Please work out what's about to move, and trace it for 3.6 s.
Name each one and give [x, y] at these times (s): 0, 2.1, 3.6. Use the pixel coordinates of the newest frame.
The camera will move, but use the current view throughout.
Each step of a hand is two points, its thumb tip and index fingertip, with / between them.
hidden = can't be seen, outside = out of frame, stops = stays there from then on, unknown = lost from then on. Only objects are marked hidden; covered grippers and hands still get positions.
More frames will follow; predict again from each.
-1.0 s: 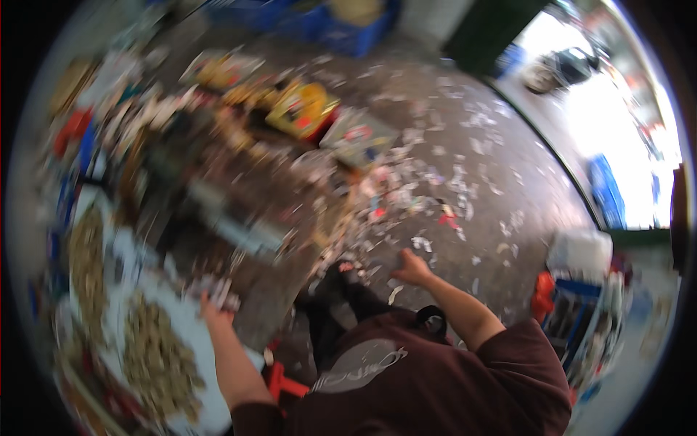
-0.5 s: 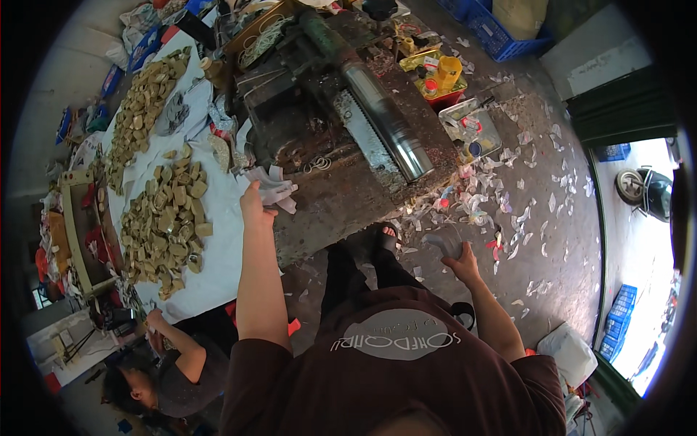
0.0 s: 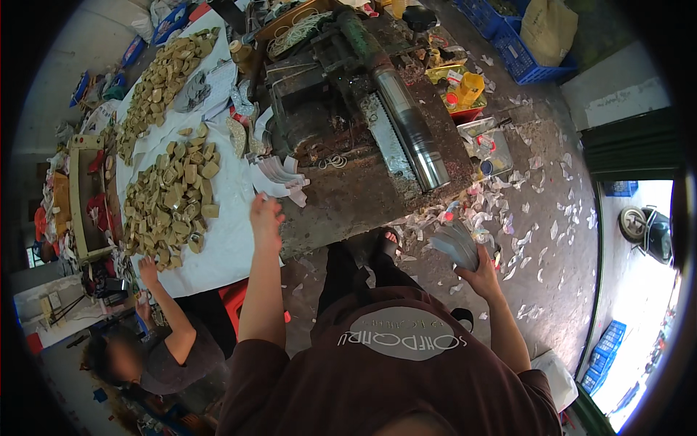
stack of curved gold glitter pieces: [455, 244] [261, 195] [298, 191]
fanned bunch of white curved pieces: [281, 179] [296, 177] [275, 175]
left hand: [275, 196]/[271, 192] [269, 204]/[272, 187] [331, 209]/[321, 163]
right hand: [456, 272]/[475, 244] [319, 194]/[322, 187] [344, 188]/[337, 176]

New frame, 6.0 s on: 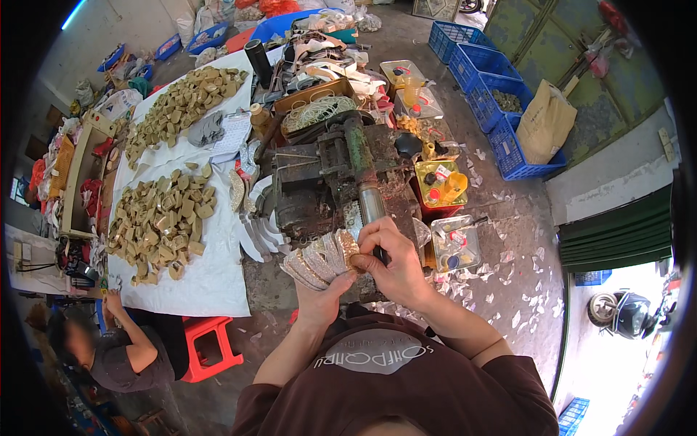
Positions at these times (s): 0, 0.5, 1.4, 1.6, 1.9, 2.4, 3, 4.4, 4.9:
stack of curved gold glitter pieces: [321, 258] [327, 266] [299, 302] [299, 313] [299, 278] [312, 270] [352, 280] [305, 275] [305, 260]
curved glitter piece with white back: hidden [415, 230] [296, 268] [301, 282] stops
curved glitter piece with white back: hidden hidden hidden hidden hidden [343, 265] [406, 246] hidden hidden
curved glitter piece with white back: hidden hidden hidden hidden hidden hidden hidden [333, 269] [362, 253]
left hand: [350, 274]/[335, 242] [328, 282]/[331, 246] [293, 310]/[300, 290] [295, 322]/[302, 302] [319, 297]/[313, 248] [344, 286]/[333, 249] [346, 295]/[355, 251] [336, 294]/[328, 242] [331, 272]/[317, 249]
right hand: [355, 258]/[367, 252] [425, 228]/[423, 222] [422, 226]/[421, 209] [429, 220]/[429, 205] [351, 277]/[349, 262] [350, 268]/[351, 261] [412, 237]/[412, 234] [338, 279]/[340, 267] [374, 258]/[381, 251]

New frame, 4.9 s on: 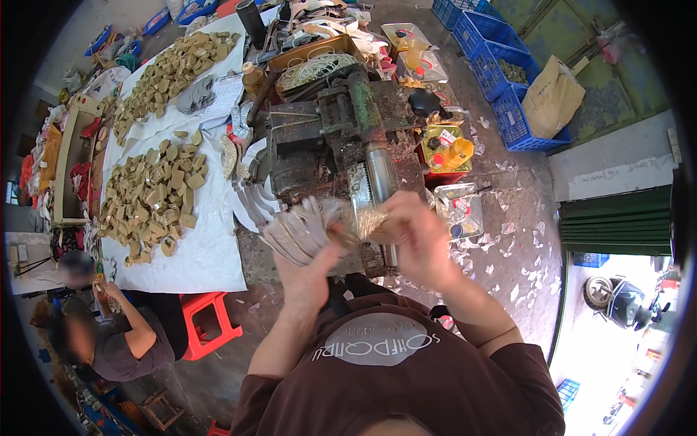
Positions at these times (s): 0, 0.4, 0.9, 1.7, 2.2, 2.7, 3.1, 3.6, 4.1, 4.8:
stack of curved gold glitter pieces: [305, 231] [361, 247] [257, 267] [294, 255] [307, 243] [306, 231] [363, 251] [244, 264] [271, 291] [312, 241]
curved glitter piece with white back: [370, 222] [413, 219] [267, 255] [273, 257] stops
curved glitter piece with white back: hidden hidden hidden hidden [334, 231] [372, 225] [414, 217] [261, 249] [266, 262] [265, 259]
left hand: [334, 244]/[318, 218] [355, 268]/[365, 224] [266, 278]/[257, 251] [323, 275]/[312, 220] [345, 259]/[329, 209] [346, 245]/[332, 215] [356, 264]/[364, 220] [257, 275]/[248, 245] [266, 303]/[270, 278] [348, 258]/[334, 218]
right hand: [384, 228]/[392, 221] [414, 203]/[415, 199] [429, 192]/[430, 178] [339, 259]/[340, 242] [345, 241]/[346, 228] [377, 220]/[385, 212] [416, 206]/[418, 203] [433, 189]/[433, 179] [430, 189]/[431, 179] [349, 239]/[353, 231]

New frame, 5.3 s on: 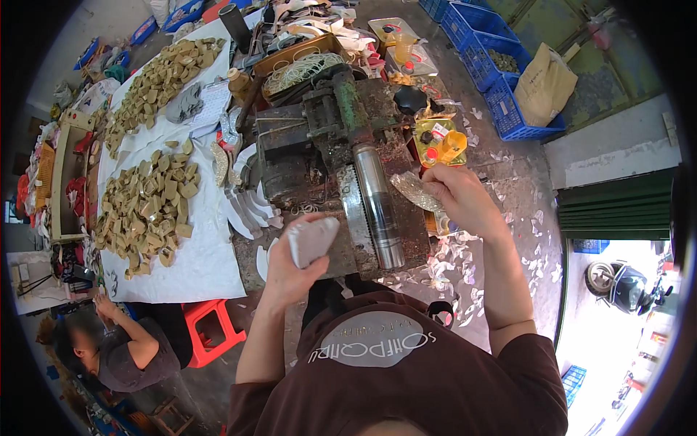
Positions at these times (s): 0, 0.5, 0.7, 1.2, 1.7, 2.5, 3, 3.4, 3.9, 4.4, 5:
stack of curved gold glitter pieces: [311, 240] [304, 248] [233, 273] [267, 296] [253, 281] [247, 283] [272, 311] [235, 271] [280, 249] [359, 246] [233, 279]
curved glitter piece with white back: [414, 191] [346, 233] [244, 259] [273, 269] [270, 266] [239, 252] [258, 269] stops
curved glitter piece with white back: hidden hidden hidden hidden hidden hidden hidden hidden [305, 234] [406, 217] [237, 269]
left hand: [327, 259]/[319, 219] [306, 266]/[298, 232] [243, 283]/[232, 256] [262, 307]/[265, 284] [260, 296]/[252, 270] [246, 293]/[243, 269] [267, 320]/[270, 298] [252, 289]/[245, 243] [311, 260]/[296, 225] [352, 266]/[360, 221] [236, 291]/[230, 267]
right hand: [424, 189]/[425, 185] [417, 192]/[418, 181] [421, 192]/[422, 180] [421, 183]/[421, 174] [306, 308]/[293, 299] [293, 288]/[288, 285] [292, 281]/[286, 277] [271, 271]/[267, 259] [329, 248]/[328, 238] [410, 200]/[411, 195] [311, 304]/[303, 294]

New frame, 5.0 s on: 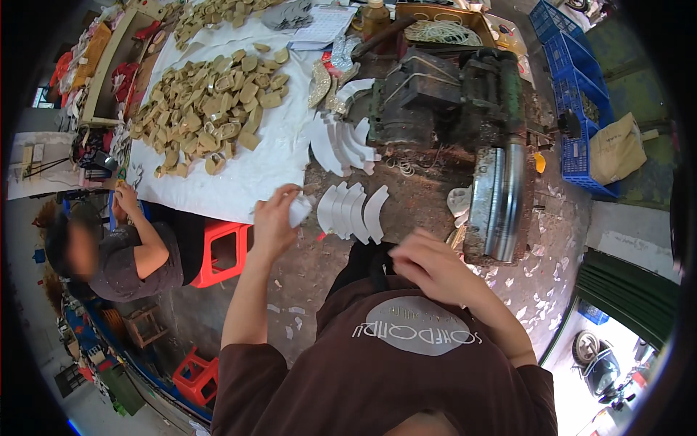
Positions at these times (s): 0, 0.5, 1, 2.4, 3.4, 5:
stack of curved gold glitter pieces: [297, 210] [317, 244] [319, 247] [290, 216] [454, 220] [431, 210]
left hand: [295, 225]/[300, 197] [304, 254]/[319, 235] [306, 253]/[323, 242] [297, 241]/[304, 210] [442, 234]/[467, 197] [463, 233]/[454, 187]
right hand: [402, 268]/[398, 255] [346, 237]/[338, 233] [342, 237]/[335, 228] [343, 230]/[342, 224] [539, 206]/[541, 204] [494, 223]/[506, 216]

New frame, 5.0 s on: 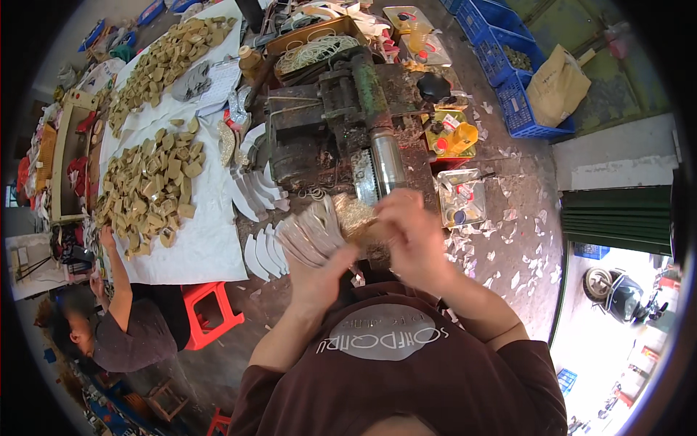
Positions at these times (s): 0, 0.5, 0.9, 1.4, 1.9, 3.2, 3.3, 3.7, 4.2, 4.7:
stack of curved gold glitter pieces: [310, 234] [368, 229] [287, 257] [291, 246] [300, 223] [296, 255] [289, 246] [305, 229] [371, 230] [276, 271]
curved glitter piece with white back: [355, 216] [418, 203] hidden hidden hidden hidden hidden hidden hidden hidden
curved glitter piece with white back: hidden hidden hidden hidden hidden hidden hidden [352, 218] [418, 204] hidden
left hand: [349, 246]/[331, 205] [362, 250]/[365, 204] [282, 263]/[284, 238] [317, 268]/[311, 224] [330, 242]/[320, 207] [302, 274]/[298, 243] [317, 266]/[309, 226] [343, 243]/[325, 204] [364, 250]/[368, 208] [272, 279]/[272, 256]
right hand: [377, 226]/[384, 215] [425, 183]/[424, 174] [431, 188]/[433, 173] [368, 240]/[367, 225] [436, 186]/[437, 182] [406, 211]/[407, 203] [370, 233]/[369, 222] [382, 216]/[381, 213] [423, 186]/[421, 178] [427, 188]/[426, 172]

